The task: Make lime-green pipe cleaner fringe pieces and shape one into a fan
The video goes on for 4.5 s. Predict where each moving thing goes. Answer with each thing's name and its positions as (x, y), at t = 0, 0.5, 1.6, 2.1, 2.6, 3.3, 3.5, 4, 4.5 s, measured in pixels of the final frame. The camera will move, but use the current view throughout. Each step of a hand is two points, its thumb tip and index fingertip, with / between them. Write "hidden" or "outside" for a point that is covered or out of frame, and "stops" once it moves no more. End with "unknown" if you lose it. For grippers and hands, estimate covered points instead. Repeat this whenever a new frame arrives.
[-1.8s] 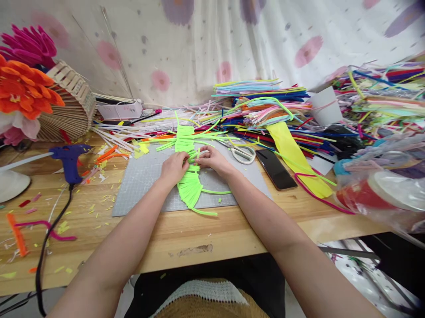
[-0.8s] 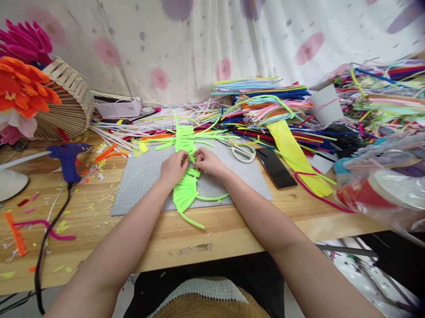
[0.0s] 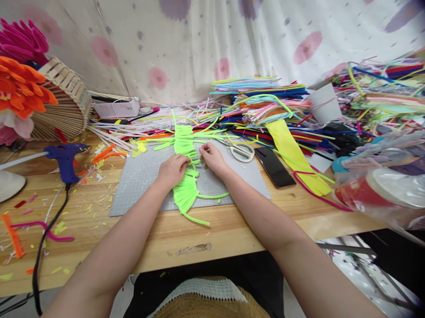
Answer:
left hand: (186, 164)/(191, 162) (183, 163)/(190, 162) (184, 163)/(186, 164) (182, 161)/(184, 160) (185, 163)/(188, 164) (181, 157)/(183, 155) (181, 158)/(183, 156) (187, 164)/(189, 163) (187, 162)/(184, 160)
right hand: (197, 151)/(198, 153) (205, 146)/(204, 149) (192, 155)/(195, 157) (189, 158)/(193, 161) (190, 155)/(192, 159) (187, 160)/(192, 163) (189, 162)/(193, 164) (191, 158)/(192, 159) (196, 148)/(199, 152)

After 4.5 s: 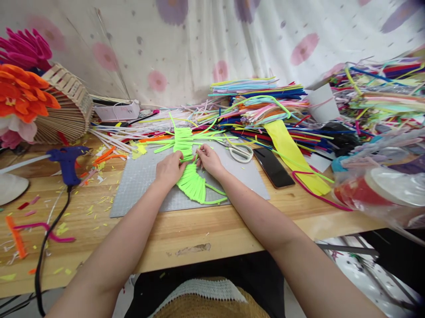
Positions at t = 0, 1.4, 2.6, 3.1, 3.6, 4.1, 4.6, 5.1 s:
right hand: (195, 150)/(198, 153) (191, 164)/(193, 165) (190, 161)/(192, 164) (189, 162)/(190, 164) (192, 158)/(190, 159) (188, 161)/(193, 154) (190, 164)/(192, 156) (192, 158)/(194, 160)

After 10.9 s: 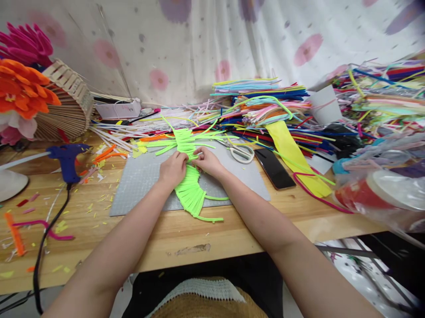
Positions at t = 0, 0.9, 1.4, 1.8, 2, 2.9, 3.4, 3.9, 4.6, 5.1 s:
lime-green pipe cleaner fringe piece: (189, 171) (189, 169) (193, 168) (193, 163) (193, 161) (190, 155) (190, 155) (187, 160) (188, 154) (189, 154)
left hand: (185, 161)/(187, 160) (196, 164)/(194, 161) (202, 176)/(201, 165) (208, 183)/(201, 168) (203, 180)/(203, 164) (197, 176)/(201, 162) (198, 176)/(198, 162) (171, 157)/(175, 147) (185, 160)/(175, 153) (188, 164)/(181, 156)
right hand: (192, 162)/(194, 155) (195, 151)/(198, 155) (203, 147)/(204, 150) (204, 146)/(205, 149) (207, 144)/(208, 147) (208, 144)/(207, 146) (211, 144)/(211, 145) (211, 143)/(211, 146) (199, 143)/(204, 144) (189, 156)/(193, 158)

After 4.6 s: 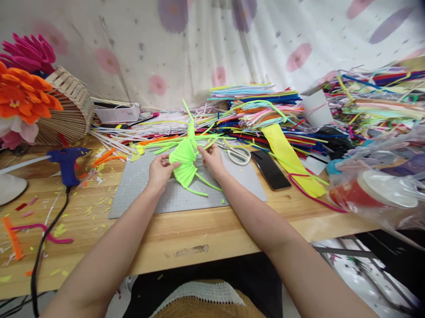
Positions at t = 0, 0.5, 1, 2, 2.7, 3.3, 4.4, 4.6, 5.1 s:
lime-green pipe cleaner fringe piece: (187, 156) (188, 157) (188, 157) (185, 159) (183, 162) (179, 167) (193, 170) (191, 172) (190, 173)
left hand: (184, 162)/(174, 156) (186, 166)/(180, 159) (187, 167)/(181, 160) (184, 163)/(180, 159) (184, 164)/(179, 160) (171, 158)/(177, 151) (197, 169)/(188, 159) (187, 166)/(189, 164) (184, 166)/(184, 166)
right hand: (197, 146)/(202, 147) (188, 159)/(191, 160) (189, 159)/(192, 160) (188, 164)/(191, 166) (185, 163)/(187, 164) (188, 159)/(190, 157) (191, 153)/(194, 152) (191, 153)/(195, 154) (190, 165)/(194, 166)

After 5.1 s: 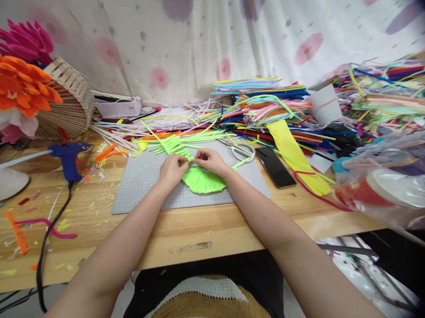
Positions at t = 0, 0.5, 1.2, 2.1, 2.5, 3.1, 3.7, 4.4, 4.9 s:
left hand: (186, 163)/(187, 163) (187, 164)/(185, 162) (187, 164)/(185, 164) (193, 168)/(193, 168) (191, 164)/(193, 164) (193, 163)/(196, 162) (191, 161)/(193, 159) (186, 161)/(187, 160) (184, 163)/(187, 163)
right hand: (193, 161)/(197, 162) (196, 164)/(198, 165) (195, 163)/(197, 164) (205, 141)/(202, 148) (193, 154)/(194, 157) (194, 150)/(195, 152) (196, 147)/(196, 148) (192, 161)/(191, 154) (189, 162)/(187, 156)

